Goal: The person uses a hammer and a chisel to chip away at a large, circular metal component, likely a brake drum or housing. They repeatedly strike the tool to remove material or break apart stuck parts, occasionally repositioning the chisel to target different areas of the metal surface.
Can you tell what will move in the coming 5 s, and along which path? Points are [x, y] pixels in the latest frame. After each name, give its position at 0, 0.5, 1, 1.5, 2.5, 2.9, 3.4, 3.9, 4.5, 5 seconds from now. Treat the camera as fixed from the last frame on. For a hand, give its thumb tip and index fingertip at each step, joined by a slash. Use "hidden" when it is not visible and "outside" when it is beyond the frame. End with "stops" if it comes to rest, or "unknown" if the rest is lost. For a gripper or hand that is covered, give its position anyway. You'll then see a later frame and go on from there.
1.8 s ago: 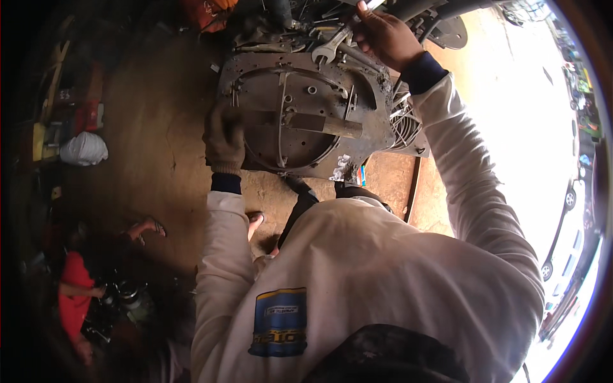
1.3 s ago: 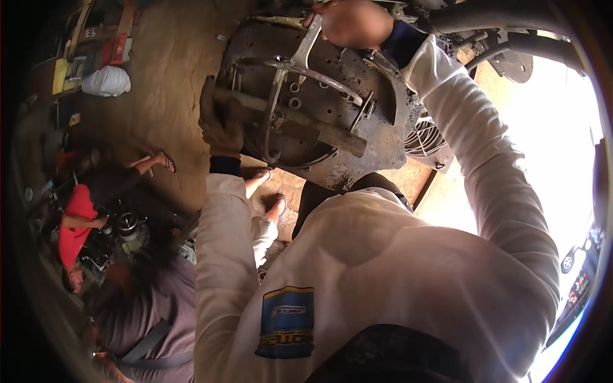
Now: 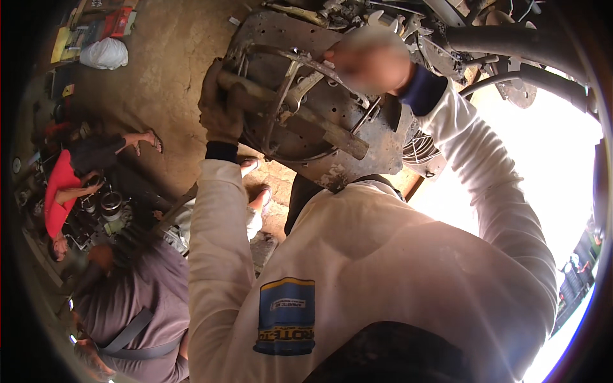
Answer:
double open-ended steel wrench: [314, 79] [311, 47] [280, 41] [284, 47] [284, 42] [268, 51] [329, 42] [296, 48] [266, 51] [299, 48]
right hand: [332, 59]/[321, 61] [304, 35]/[302, 49] [269, 34]/[280, 46] [272, 41]/[278, 51] [273, 27]/[285, 38] [259, 33]/[265, 48] [338, 18]/[328, 31] [289, 22]/[299, 40] [248, 36]/[270, 46] [288, 38]/[300, 52]

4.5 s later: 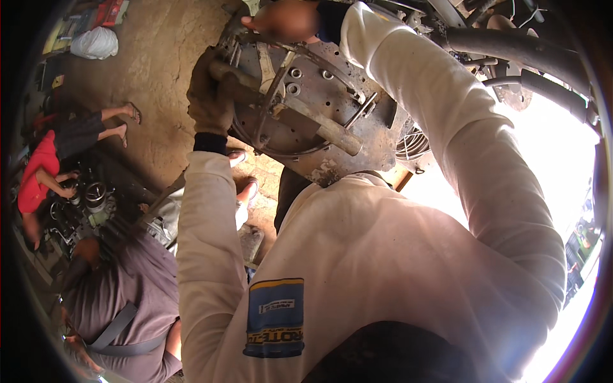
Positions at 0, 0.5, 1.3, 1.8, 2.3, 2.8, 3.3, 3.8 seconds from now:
double open-ended steel wrench: [261, 40] [295, 38] [289, 49] [275, 47] [318, 35] [298, 44] [293, 41] [279, 43]
left hand: [231, 73]/[213, 53] [229, 77]/[211, 56] [229, 74]/[211, 52] [232, 72]/[215, 51] [237, 72]/[215, 50] [219, 66]/[214, 51] [217, 67]/[213, 52] [214, 67]/[215, 53]
right hand: [243, 24]/[265, 35] [284, 28]/[295, 43] [284, 8]/[302, 31] [261, 22]/[267, 37] [342, 1]/[337, 14] outside/[315, 17] [296, 0]/[305, 19] [267, 6]/[280, 28]

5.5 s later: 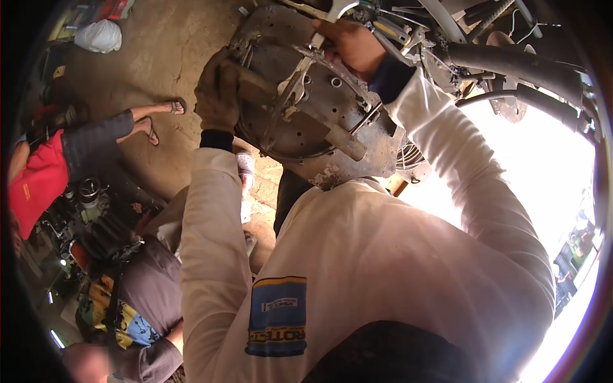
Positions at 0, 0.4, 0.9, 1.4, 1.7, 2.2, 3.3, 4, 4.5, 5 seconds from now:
double open-ended steel wrench: [315, 45] [316, 32] [323, 39] [323, 46] stops
circular metal frame with crossbars: [286, 104] [289, 104] [290, 103] [296, 97] [306, 96] [301, 96] [298, 91] [302, 93] [303, 98] [320, 107]
metal-handled hammer: hidden hidden hidden hidden hidden hidden [402, 61] [396, 52] [399, 55] [247, 149]
left hand: [230, 70]/[228, 54] [231, 67]/[229, 54] [231, 63]/[225, 50] [230, 63]/[232, 46] [214, 84]/[217, 73] [245, 101]/[244, 82] [241, 84]/[235, 53] [239, 80]/[233, 55] [230, 69]/[233, 46] [254, 67]/[263, 57]
right hand: [313, 39]/[307, 32] [318, 6]/[325, 14] [354, 29]/[355, 23] [401, 159]/[403, 156] [386, 180]/[390, 178] [371, 186]/[372, 185] [364, 176]/[368, 175] [411, 67]/[428, 60] [401, 76]/[412, 74] [237, 184]/[254, 184]

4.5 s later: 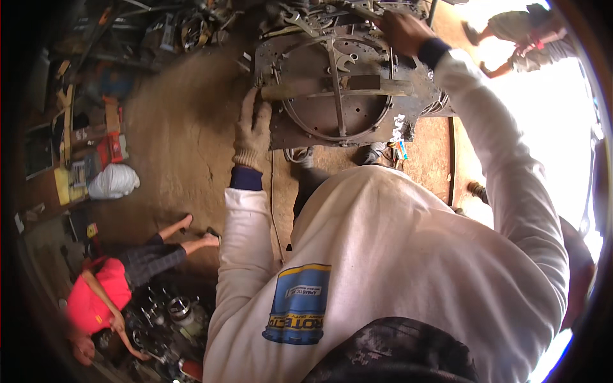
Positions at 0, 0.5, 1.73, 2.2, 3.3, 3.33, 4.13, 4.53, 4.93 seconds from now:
circular metal frame with crossbars: [337, 89] [356, 87] [356, 89] [357, 89] [350, 83] [349, 83] [329, 82] [335, 84] [340, 87]
metal-handled hammer: [369, 16] [324, 155] [316, 155] [301, 159] [405, 156] [407, 154] [400, 144] [400, 127] [316, 78]
left hand: [266, 104]/[255, 88] [284, 91]/[284, 83] [287, 95]/[286, 87] [289, 94]/[287, 85] [291, 103]/[280, 78] [295, 107]/[280, 77] [291, 112]/[265, 77] [289, 110]/[266, 76] [311, 156]/[314, 123]
right hand: [382, 30]/[386, 23] [334, 190]/[348, 180] [321, 188]/[337, 184] [311, 190]/[327, 192] [385, 181]/[380, 183] [388, 179]/[382, 181] [391, 170]/[389, 169] [389, 159]/[386, 155] [296, 123]/[309, 97]

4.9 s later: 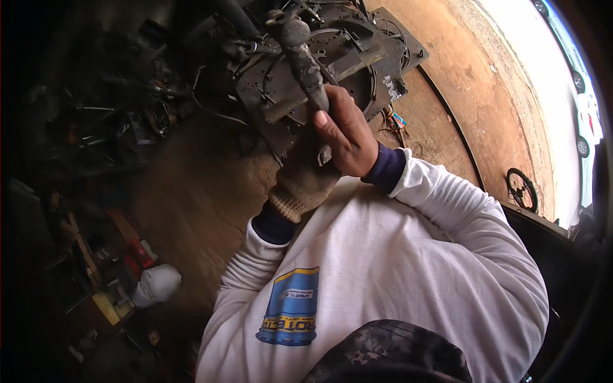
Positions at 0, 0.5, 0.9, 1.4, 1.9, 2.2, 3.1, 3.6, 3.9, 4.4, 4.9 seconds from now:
metal-handled hammer: [308, 77] [245, 61] [261, 66] [259, 78] [247, 80] stops
locking pliers: hidden hidden hidden hidden outside outside [409, 112] [409, 106] [407, 102] stops
left hand: [338, 147]/[326, 116] [233, 96]/[227, 95] [250, 84]/[248, 71] [240, 102]/[237, 76] [239, 103]/[219, 87] [253, 118]/[233, 111] [423, 109]/[421, 109] [412, 97]/[423, 100] [408, 92]/[424, 103] [409, 94]/[426, 108] [406, 88]/[429, 105]
right hand: [317, 116]/[312, 93] [362, 154]/[362, 136] [418, 122]/[416, 118] [315, 13]/[323, 15] [307, 11]/[312, 12] outside/[352, 3] [433, 133]/[418, 113] [433, 113]/[414, 105] [427, 107]/[417, 115] [427, 113]/[436, 124] [429, 121]/[435, 120]

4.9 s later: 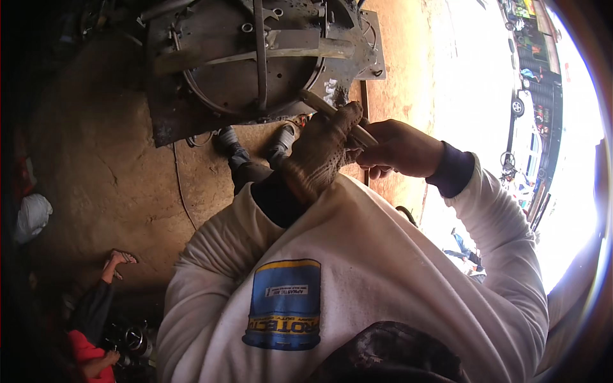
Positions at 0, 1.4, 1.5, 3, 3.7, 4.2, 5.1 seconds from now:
left hand: [348, 104]/[363, 137] [339, 106]/[351, 116] [337, 106]/[351, 114] [364, 117]/[361, 119] [353, 111]/[356, 127] [349, 103]/[355, 124] [345, 109]/[357, 127]
right hand: [355, 158]/[361, 158] [375, 162]/[365, 152] [372, 165]/[365, 156] [392, 160]/[361, 122] [365, 148]/[349, 156] [360, 142]/[359, 158] [353, 156]/[351, 154]

